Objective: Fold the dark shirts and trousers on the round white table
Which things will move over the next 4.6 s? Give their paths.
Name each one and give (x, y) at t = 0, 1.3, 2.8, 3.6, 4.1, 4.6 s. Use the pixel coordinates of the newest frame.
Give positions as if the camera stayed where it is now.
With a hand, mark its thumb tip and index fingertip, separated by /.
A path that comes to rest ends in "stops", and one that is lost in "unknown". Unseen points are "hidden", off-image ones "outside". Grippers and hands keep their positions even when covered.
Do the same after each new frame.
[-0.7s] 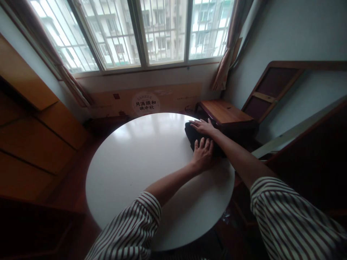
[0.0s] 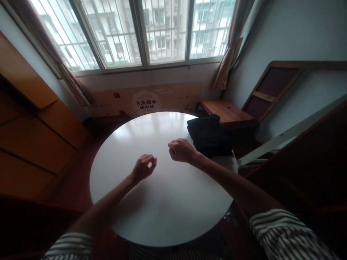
black garment with white stripes: (209, 134) (209, 134) (209, 134) (209, 134) (204, 134) (173, 139)
left hand: (157, 160)/(154, 168) (163, 157)/(164, 149) (163, 171)/(160, 147) (155, 152)/(147, 159) (157, 153)/(149, 160) (141, 141)/(141, 142)
right hand: (172, 148)/(172, 150) (173, 151)/(170, 146) (169, 168)/(170, 147) (171, 153)/(178, 158) (202, 140)/(208, 136) (168, 140)/(166, 137)

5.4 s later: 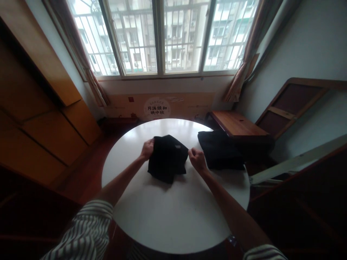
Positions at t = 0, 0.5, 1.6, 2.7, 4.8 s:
black garment with white stripes: (168, 157) (129, 123) (170, 170) stops
plain black garment: (220, 148) (220, 148) (176, 151) (140, 86) hidden
left hand: (156, 136)/(157, 143) (154, 125)/(156, 131) (182, 173)/(187, 173) (164, 119)/(164, 118) (153, 137)/(153, 138)
right hand: (189, 149)/(193, 157) (190, 148)/(191, 155) (179, 162)/(176, 160) (197, 145)/(196, 142) (197, 149)/(196, 152)

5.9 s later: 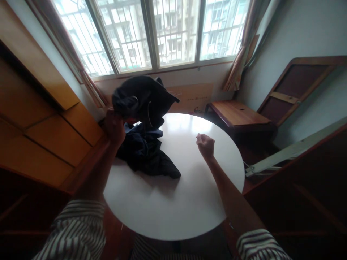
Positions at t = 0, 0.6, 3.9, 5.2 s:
black garment with white stripes: (153, 162) (153, 162) (136, 172) (133, 156)
gray polo shirt with white trim: (144, 101) (144, 145) (138, 146) (133, 140)
left hand: (122, 112)/(121, 116) (129, 137)/(124, 133) unknown
right hand: (198, 134)/(196, 140) (170, 179)/(164, 150) (149, 154)/(135, 146) (145, 127)/(146, 131)

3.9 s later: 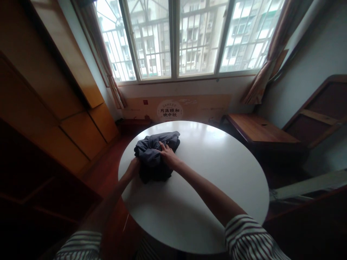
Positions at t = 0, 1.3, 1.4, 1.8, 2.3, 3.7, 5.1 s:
black garment with white stripes: (155, 173) (151, 158) (151, 156) (151, 148) (157, 147) stops
gray polo shirt with white trim: (155, 149) (150, 142) (149, 140) (148, 134) (148, 133) stops
right hand: (164, 158)/(151, 149) (161, 131)/(161, 135) (161, 130)/(160, 134) (169, 140)/(169, 139) (203, 162)/(200, 161) unknown

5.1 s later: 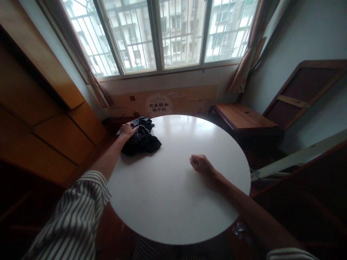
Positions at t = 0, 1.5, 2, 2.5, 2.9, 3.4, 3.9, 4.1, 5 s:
black garment with white stripes: (144, 146) (142, 147) (136, 146) (133, 148) stops
gray polo shirt with white trim: (138, 129) (216, 170) (208, 165) (196, 159) (179, 162) (176, 173) (177, 160) (176, 166) (197, 162)
left hand: (137, 125)/(133, 123) (158, 140)/(155, 130) (159, 138)/(153, 130) (185, 155)/(184, 152) (187, 179)/(182, 172) (170, 159)/(168, 152) (175, 209)/(176, 201) (164, 198)/(168, 197) (163, 163)/(170, 155)
right hand: (191, 161)/(196, 165) (218, 144)/(211, 148) (220, 140)/(212, 136) (222, 138)/(212, 135) (226, 137)/(218, 149) (197, 158)/(197, 154) (191, 124)/(192, 118) (179, 158)/(179, 153) (236, 158)/(229, 153)

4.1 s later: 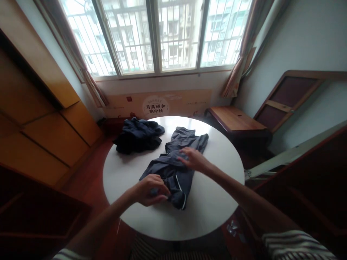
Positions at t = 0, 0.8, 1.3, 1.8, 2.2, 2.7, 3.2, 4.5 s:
gray polo shirt with white trim: (176, 165) (195, 161) (185, 160) (172, 150) (166, 161) (165, 163) (173, 166) (177, 170)
left hand: (166, 195)/(168, 194) (162, 163)/(169, 155) (179, 145)/(175, 153) (173, 146)/(169, 150) (151, 136)/(153, 138) (173, 161)/(174, 154) (163, 183)/(156, 158) (146, 148)/(148, 149)
right hand: (179, 158)/(178, 152) (231, 157)/(225, 152) (183, 175)/(181, 177) (182, 145)/(179, 143) (185, 159)/(181, 160) (185, 148)/(181, 144) (176, 159)/(170, 154) (227, 149)/(226, 147)

